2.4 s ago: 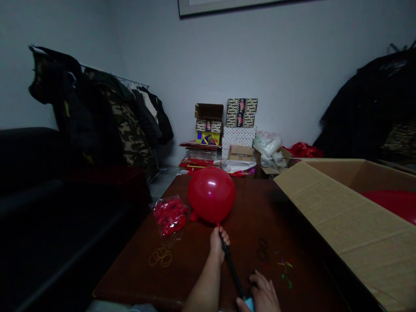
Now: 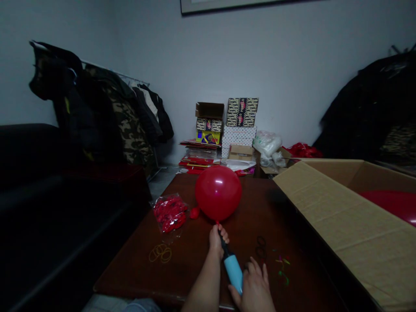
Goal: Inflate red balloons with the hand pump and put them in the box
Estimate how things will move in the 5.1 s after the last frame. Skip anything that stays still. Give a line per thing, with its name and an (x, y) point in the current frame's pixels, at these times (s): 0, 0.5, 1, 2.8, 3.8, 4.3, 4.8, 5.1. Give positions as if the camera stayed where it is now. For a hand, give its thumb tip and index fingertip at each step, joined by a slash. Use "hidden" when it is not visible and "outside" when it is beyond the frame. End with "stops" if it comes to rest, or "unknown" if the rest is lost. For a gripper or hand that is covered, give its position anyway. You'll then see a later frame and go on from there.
blue and black hand pump: (233, 270) (247, 301) (236, 278) (237, 281) (237, 278) (242, 291) (230, 266) (233, 272)

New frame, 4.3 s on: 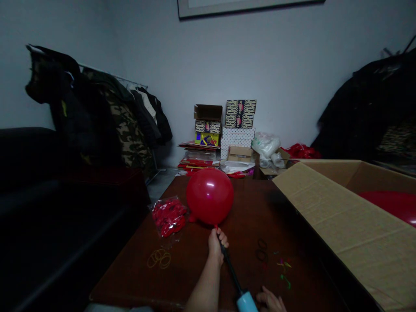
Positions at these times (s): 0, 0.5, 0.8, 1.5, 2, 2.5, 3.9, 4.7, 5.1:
inflated red balloon: (210, 196) (211, 196) (216, 197) (211, 195) (213, 192) (231, 190) (212, 186) (261, 186) (264, 196)
blue and black hand pump: (242, 296) (231, 272) (234, 277) (250, 302) (248, 281) (250, 291) (246, 279) stops
left hand: (218, 227)/(218, 234) (218, 227)/(219, 234) (220, 228)/(220, 234) (221, 225)/(220, 230) (225, 218)/(223, 222) (233, 218)/(234, 227) (223, 216)/(225, 219) (229, 208)/(232, 219) (238, 218)/(239, 234)

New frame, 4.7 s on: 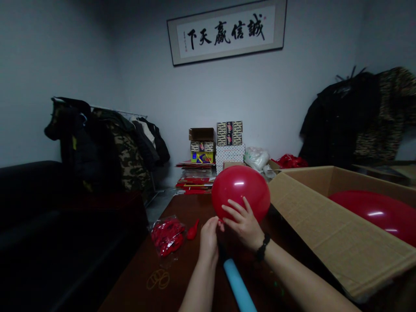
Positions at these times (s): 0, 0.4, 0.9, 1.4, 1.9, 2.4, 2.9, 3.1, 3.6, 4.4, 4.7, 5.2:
inflated red balloon: (241, 196) (244, 204) (240, 214) (237, 207) (235, 219) (240, 218) (238, 216) (237, 216) (220, 218) (217, 214) (232, 220) (244, 227)
left hand: (217, 216)/(221, 227) (224, 224)/(226, 238) (225, 229)/(226, 228) (223, 225)/(225, 226) (223, 225)/(224, 224) (232, 233)/(235, 233) (232, 231)/(233, 233) (229, 224)/(230, 226) (226, 218)/(227, 216) (224, 219)/(226, 218) (225, 217)/(227, 218) (230, 216)/(231, 215)
right hand: (229, 223)/(223, 220) (230, 223)/(225, 220) (227, 226)/(221, 223) (226, 225)/(220, 220) (234, 225)/(231, 208) (282, 255)/(280, 254) (281, 262)/(284, 265) (269, 249)/(267, 252) (230, 212)/(229, 212) (233, 212)/(232, 213) (239, 221)/(237, 221) (233, 215)/(230, 213)

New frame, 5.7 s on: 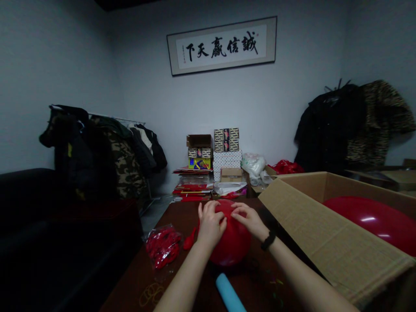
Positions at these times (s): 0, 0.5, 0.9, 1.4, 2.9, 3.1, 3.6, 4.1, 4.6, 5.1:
inflated red balloon: (225, 232) (221, 231) (231, 230) (220, 228) (223, 220) (222, 220) (223, 227) (218, 228) (221, 227) (222, 225)
left hand: (225, 219)/(226, 221) (230, 221)/(231, 223) (231, 224)/(230, 226) (227, 223)/(228, 224) (224, 231)/(225, 232) (225, 231)/(226, 232) (227, 229)/(227, 230) (227, 228)/(229, 228) (229, 222)/(229, 221) (226, 214)/(227, 216)
right hand: (233, 215)/(233, 217) (232, 217)/(232, 220) (232, 220)/(232, 221) (232, 221)/(232, 223) (244, 278)/(240, 283) (239, 242)/(238, 243) (231, 227)/(230, 227) (231, 226)/(229, 226) (229, 219)/(229, 219) (234, 214)/(233, 216)

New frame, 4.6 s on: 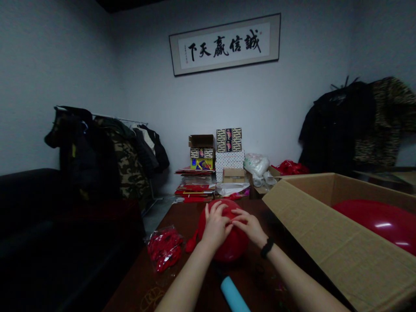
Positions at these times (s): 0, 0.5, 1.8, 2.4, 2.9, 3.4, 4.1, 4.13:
inflated red balloon: (224, 231) (225, 228) (225, 217) (238, 218) (239, 225) (240, 208) (241, 228) (243, 227)
left hand: (232, 226)/(233, 225) (230, 218)/(231, 220) (237, 215)/(239, 216) (241, 213)/(242, 216) (242, 211)/(243, 212) (237, 212)/(242, 210) (232, 210)/(234, 209) (231, 210)/(234, 209)
right hand: (233, 222)/(232, 222) (238, 218)/(236, 220) (245, 207)/(239, 206) (245, 198)/(242, 193) (242, 201)/(241, 193) (239, 211)/(235, 205) (236, 206)/(235, 208) (235, 207)/(234, 208)

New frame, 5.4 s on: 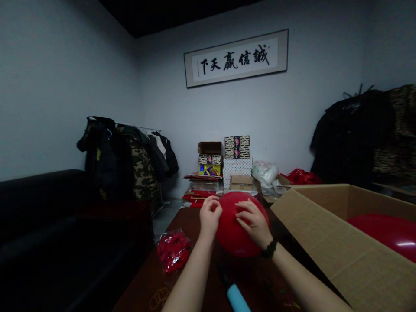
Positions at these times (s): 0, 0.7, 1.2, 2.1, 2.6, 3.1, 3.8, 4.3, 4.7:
inflated red balloon: (241, 224) (234, 221) (230, 222) (233, 235) (229, 238) (225, 247) (235, 258) (223, 226) (220, 231)
left hand: (220, 206)/(222, 208) (237, 219)/(237, 219) (210, 199)/(214, 205) (235, 225)/(233, 216) (230, 218)/(231, 219) (230, 217)/(235, 216) (229, 213)/(231, 215) (234, 212)/(235, 215) (233, 212)/(234, 214)
right hand: (238, 218)/(235, 217) (236, 214)/(233, 212) (236, 219)/(235, 219) (233, 222)/(230, 220) (230, 220)/(229, 219) (233, 211)/(231, 215) (243, 219)/(249, 220) (241, 199)/(240, 202) (236, 202)/(238, 207)

